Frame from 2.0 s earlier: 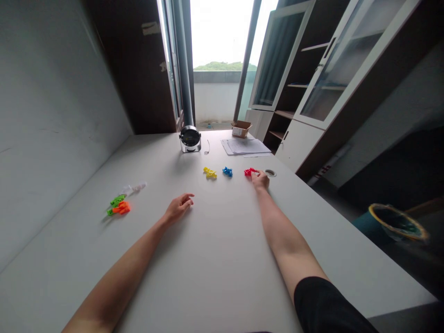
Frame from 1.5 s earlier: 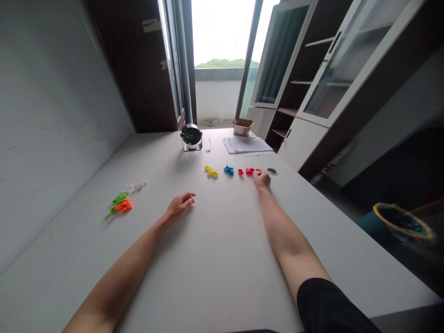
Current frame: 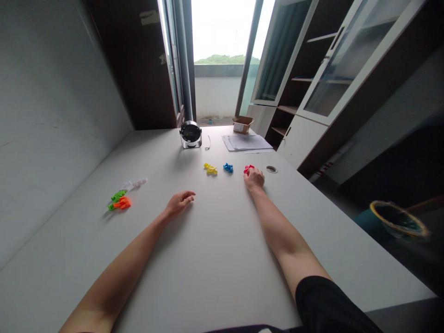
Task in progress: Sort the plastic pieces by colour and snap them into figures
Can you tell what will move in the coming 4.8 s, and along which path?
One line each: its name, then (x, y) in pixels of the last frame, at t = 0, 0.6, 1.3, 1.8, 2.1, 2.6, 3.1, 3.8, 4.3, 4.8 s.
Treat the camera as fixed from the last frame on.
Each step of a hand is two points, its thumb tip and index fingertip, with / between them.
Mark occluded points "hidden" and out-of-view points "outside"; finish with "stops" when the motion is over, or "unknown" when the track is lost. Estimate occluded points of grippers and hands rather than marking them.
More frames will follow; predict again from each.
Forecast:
left hand: (192, 198)/(196, 196) (192, 198)/(196, 196) (192, 197)/(196, 196) (192, 197)/(196, 196) (192, 198)/(196, 196) (192, 198)/(196, 196) (190, 196)/(193, 195) (172, 189)/(175, 189) (147, 190)/(147, 190) (155, 186)/(152, 180)
right hand: (247, 174)/(248, 173) (250, 171)/(248, 172) (249, 171)/(249, 174) (249, 172)/(248, 175) (247, 172)/(246, 173) (247, 172)/(246, 173) (248, 173)/(247, 171) (248, 172)/(246, 173) (246, 171)/(246, 172) (228, 165)/(225, 166)

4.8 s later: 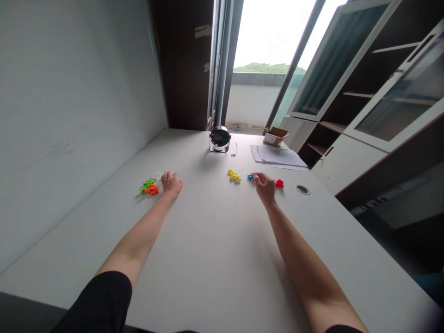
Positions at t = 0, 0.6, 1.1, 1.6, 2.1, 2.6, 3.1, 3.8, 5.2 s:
translucent white plastic piece: hidden hidden hidden (189, 185) (210, 194) (210, 196) (212, 196) stops
left hand: (180, 180)/(178, 174) (179, 176)/(176, 174) (183, 185)/(184, 180) (190, 187)/(190, 186) (208, 198)/(209, 198) (208, 197)/(210, 198) (210, 194)/(211, 197) (209, 196)/(207, 204) (210, 194)/(208, 203)
right hand: (256, 175)/(252, 176) (210, 203)/(206, 203) (208, 204)/(205, 206) (212, 200)/(209, 201) (213, 199)/(208, 193) (213, 200)/(211, 198) (213, 199)/(212, 198) (212, 199)/(213, 198) (215, 200)/(213, 194)

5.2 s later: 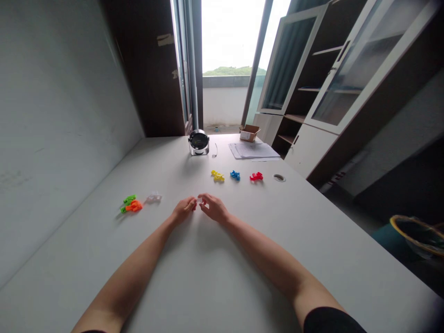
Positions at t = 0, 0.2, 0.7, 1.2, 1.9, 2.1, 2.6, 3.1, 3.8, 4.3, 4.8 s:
translucent white plastic piece: (199, 201) (199, 200) (222, 189) (223, 190) (219, 188) stops
left hand: (196, 199)/(195, 209) (195, 199)/(195, 210) (171, 194)/(172, 192) (178, 198)/(177, 192) (176, 198)/(177, 194) (179, 197)/(181, 191) (194, 203)/(196, 197) (194, 204)/(196, 203) (195, 206)/(197, 203) (197, 206)/(198, 200) (196, 202)/(197, 199)
right hand: (202, 204)/(198, 198) (202, 203)/(200, 199) (223, 189)/(224, 190) (226, 187)/(227, 187) (222, 190)/(221, 187) (221, 192)/(219, 188) (207, 200)/(204, 201) (201, 208)/(200, 205) (201, 204)/(200, 204) (202, 201)/(201, 204) (203, 200)/(201, 196)

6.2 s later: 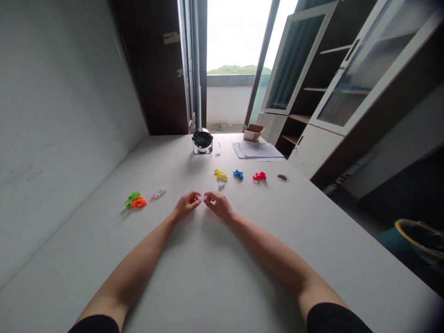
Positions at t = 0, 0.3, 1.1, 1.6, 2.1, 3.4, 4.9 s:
left hand: (201, 201)/(201, 198) (201, 201)/(201, 200) (201, 200)/(197, 205) (201, 199)/(197, 206) (201, 201)/(202, 197) (198, 200)/(196, 206) (201, 203)/(202, 198)

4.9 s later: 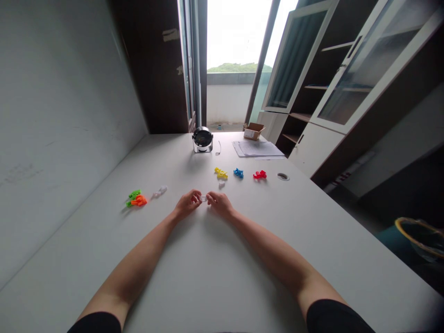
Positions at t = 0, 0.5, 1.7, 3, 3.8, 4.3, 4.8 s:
translucent white plastic piece: (205, 198) (205, 197) (202, 196) (227, 184) (226, 185) stops
left hand: (202, 202)/(202, 197) (202, 202)/(203, 195) (199, 197)/(200, 197) (199, 200)/(203, 196) (199, 200)/(202, 197) (199, 200)/(202, 196) (171, 193)/(175, 187)
right hand: (208, 196)/(208, 202) (208, 196)/(210, 203) (206, 201)/(202, 196) (227, 187)/(229, 185) (228, 186)/(227, 184) stops

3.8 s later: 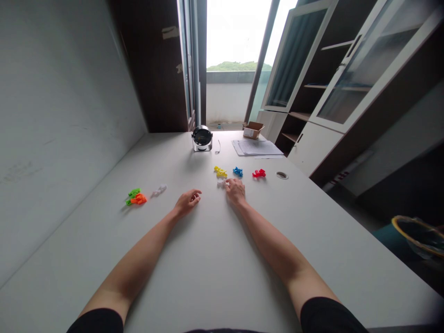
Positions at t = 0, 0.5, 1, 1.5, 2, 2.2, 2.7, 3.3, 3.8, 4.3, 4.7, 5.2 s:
translucent white plastic piece: hidden hidden hidden (191, 191) (195, 196) (197, 198) (202, 193) stops
left hand: (199, 198)/(202, 195) (198, 198)/(202, 195) (171, 192)/(175, 185) (187, 195)/(191, 187) (192, 197)/(195, 193) (194, 199)/(196, 197) (199, 197)/(201, 196) stops
right hand: (227, 185)/(226, 183) (225, 184)/(224, 181) (226, 183)/(224, 181) (216, 190)/(212, 191) (209, 197)/(205, 198) (206, 200)/(201, 200) (207, 198)/(203, 193) (207, 198)/(207, 196) (207, 197)/(208, 197) (207, 200)/(204, 194) (207, 198)/(205, 197) (208, 196)/(204, 192)

